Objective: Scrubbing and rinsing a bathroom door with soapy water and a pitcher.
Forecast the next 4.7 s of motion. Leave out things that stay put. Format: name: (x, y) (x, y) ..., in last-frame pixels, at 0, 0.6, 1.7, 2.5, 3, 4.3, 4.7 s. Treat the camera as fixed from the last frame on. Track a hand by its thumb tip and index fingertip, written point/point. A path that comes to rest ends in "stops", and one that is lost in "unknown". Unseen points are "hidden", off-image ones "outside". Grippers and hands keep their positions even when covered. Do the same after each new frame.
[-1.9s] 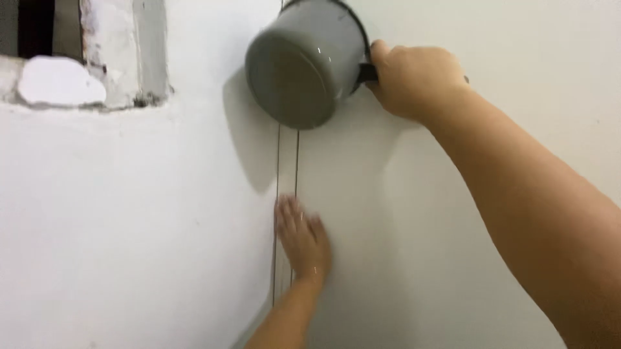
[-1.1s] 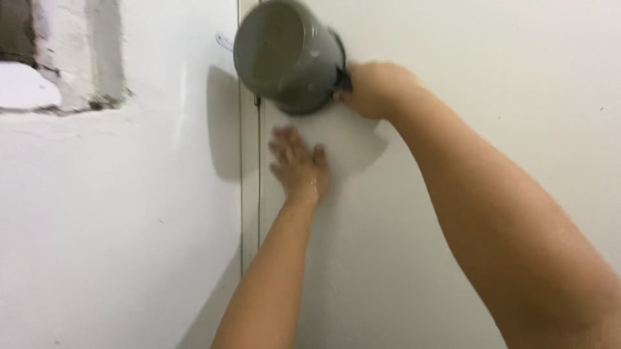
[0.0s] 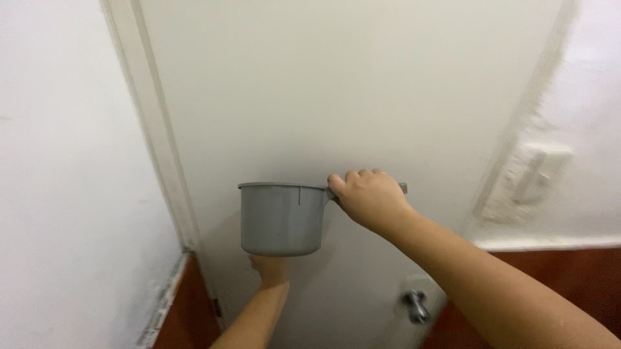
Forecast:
gray plastic water dipper with handle: (283, 218) (484, 248) outside outside outside outside outside
left hand: (273, 236)/(264, 244) (412, 234)/(404, 237) outside outside outside outside outside
right hand: (338, 197)/(344, 188) (576, 268)/(576, 255) outside outside outside outside outside

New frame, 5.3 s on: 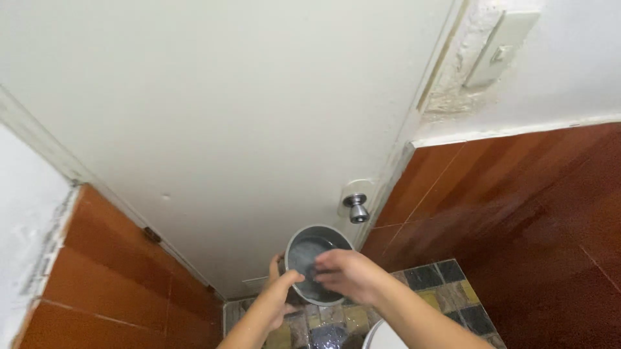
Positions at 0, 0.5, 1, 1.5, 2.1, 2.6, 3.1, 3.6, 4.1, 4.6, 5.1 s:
gray plastic water dipper with handle: (316, 264) (305, 269) (340, 214) (304, 221) (284, 235) (241, 221) (226, 238) (190, 244) (162, 234) (146, 232) (153, 239)
left hand: (300, 276)/(287, 259) (280, 268)/(274, 252) (310, 214)/(306, 212) (285, 220)/(279, 217) (264, 247)/(250, 247) (215, 228)/(208, 232) (203, 246)/(194, 257) (183, 256)/(158, 265) (136, 242)/(132, 266) (117, 239)/(122, 256) (129, 254)/(118, 279)
right hand: (329, 264)/(320, 262) (309, 199)/(295, 199) unknown

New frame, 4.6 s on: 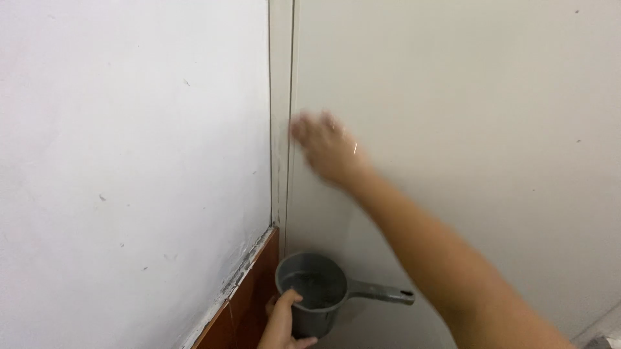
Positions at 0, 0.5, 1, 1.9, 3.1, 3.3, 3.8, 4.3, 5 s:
gray plastic water dipper with handle: (311, 291) (305, 295) (304, 300) (303, 292) (443, 224) (451, 207) (495, 348) (525, 323) outside
left hand: (300, 290)/(281, 297) (292, 302)/(264, 310) (295, 321)/(269, 314) (287, 293)/(281, 299) (385, 210)/(371, 175) (424, 202)/(423, 174) (370, 324)/(379, 314) (446, 294)/(455, 284) (487, 332)/(495, 327)
right hand: (307, 159)/(291, 129) (318, 248)/(312, 252) (311, 285)/(296, 287) (292, 117)/(286, 126) (491, 220)/(474, 208) (501, 201)/(500, 199) outside outside/(565, 340) outside

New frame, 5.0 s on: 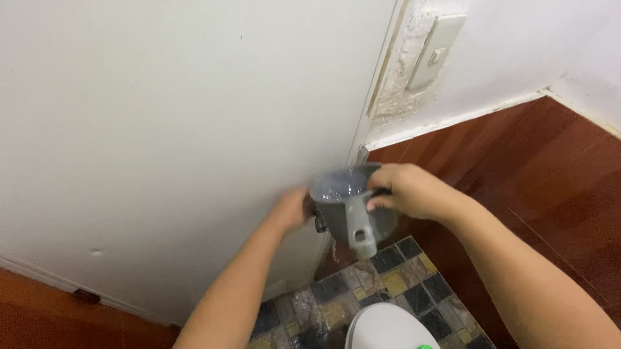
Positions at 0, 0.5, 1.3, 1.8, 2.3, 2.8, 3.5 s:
gray plastic water dipper with handle: (351, 204) (345, 260) (242, 293) (161, 311) outside (74, 339) (261, 297)
left hand: (309, 205)/(313, 197) (272, 231)/(273, 232) outside outside outside (39, 322)/(64, 306) (243, 313)/(224, 283)
right hand: (370, 212)/(373, 199) (364, 270)/(364, 253) (261, 299)/(265, 280) (179, 324)/(182, 299) outside/(224, 327) outside/(101, 329) (290, 331)/(281, 329)

